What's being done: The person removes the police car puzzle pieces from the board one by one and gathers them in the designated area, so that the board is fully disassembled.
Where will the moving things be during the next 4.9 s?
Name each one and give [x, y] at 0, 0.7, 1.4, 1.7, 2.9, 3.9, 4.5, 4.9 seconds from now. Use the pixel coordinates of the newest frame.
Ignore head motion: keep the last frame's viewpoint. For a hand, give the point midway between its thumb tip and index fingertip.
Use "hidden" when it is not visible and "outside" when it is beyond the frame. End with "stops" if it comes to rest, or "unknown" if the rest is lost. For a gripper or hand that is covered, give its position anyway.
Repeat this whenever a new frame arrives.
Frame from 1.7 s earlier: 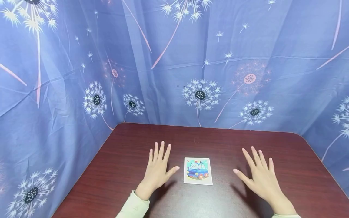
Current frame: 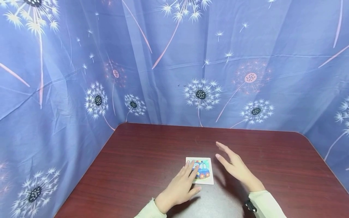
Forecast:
turquoise corner puzzle piece: [191, 162] [191, 162] [192, 162] [192, 162] [193, 162] [209, 157] [219, 162] [219, 161]
left hand: [201, 177] [207, 184] stops
right hand: [218, 149] [198, 156] [195, 160] [195, 162] [195, 162] [212, 155] [221, 161] [221, 161]

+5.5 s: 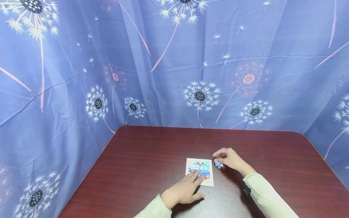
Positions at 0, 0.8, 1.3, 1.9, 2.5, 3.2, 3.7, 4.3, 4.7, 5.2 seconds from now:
puzzle piece with red siren: [199, 163] [199, 162] [199, 162] [201, 161] [219, 156] [230, 163] stops
right hand: [216, 159] [198, 165] [199, 165] [201, 160] [219, 154] [231, 161] [231, 162] [213, 158] [206, 165] [207, 168]

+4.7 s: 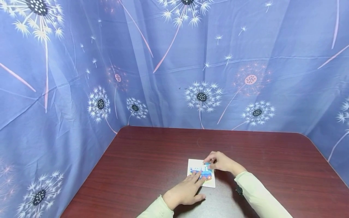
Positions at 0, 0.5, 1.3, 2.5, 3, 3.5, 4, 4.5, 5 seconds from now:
turquoise and blue corner puzzle piece: [208, 165] [209, 165] [209, 164] [244, 162] [245, 165] stops
right hand: [208, 165] [208, 168] [210, 163] [244, 160] [246, 164] [246, 164] [237, 157] [220, 157] [202, 163]

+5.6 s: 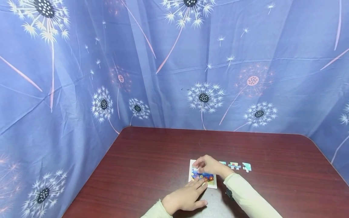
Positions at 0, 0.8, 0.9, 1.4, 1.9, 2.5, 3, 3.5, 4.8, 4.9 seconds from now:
puzzle piece with blue car hood: [195, 172] [196, 171] [195, 169] [211, 163] [224, 171] [224, 175] stops
right hand: [198, 170] [197, 169] [197, 167] [212, 160] [224, 168] [225, 173] [219, 168] [205, 168] stops

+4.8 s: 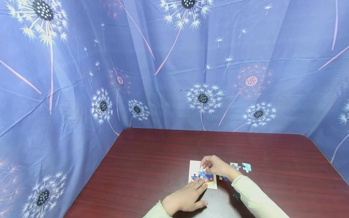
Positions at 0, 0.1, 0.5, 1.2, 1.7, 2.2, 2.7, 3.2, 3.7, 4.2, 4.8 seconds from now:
blue center puzzle piece: [203, 174] [203, 173] [207, 170] [227, 171] [235, 176] stops
right hand: [205, 170] [204, 169] [207, 164] [230, 166] [237, 172] [238, 173] [237, 173] [223, 169] [211, 172] stops

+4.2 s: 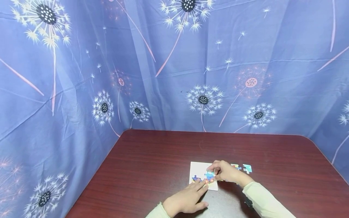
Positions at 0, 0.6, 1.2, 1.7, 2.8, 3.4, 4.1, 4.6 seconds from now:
puzzle piece with blue car rear: [210, 176] [210, 176] [210, 175] [212, 172] [251, 178] stops
right hand: [211, 175] [211, 175] [212, 172] [213, 168] [254, 176] [252, 177] [245, 172] [226, 165]

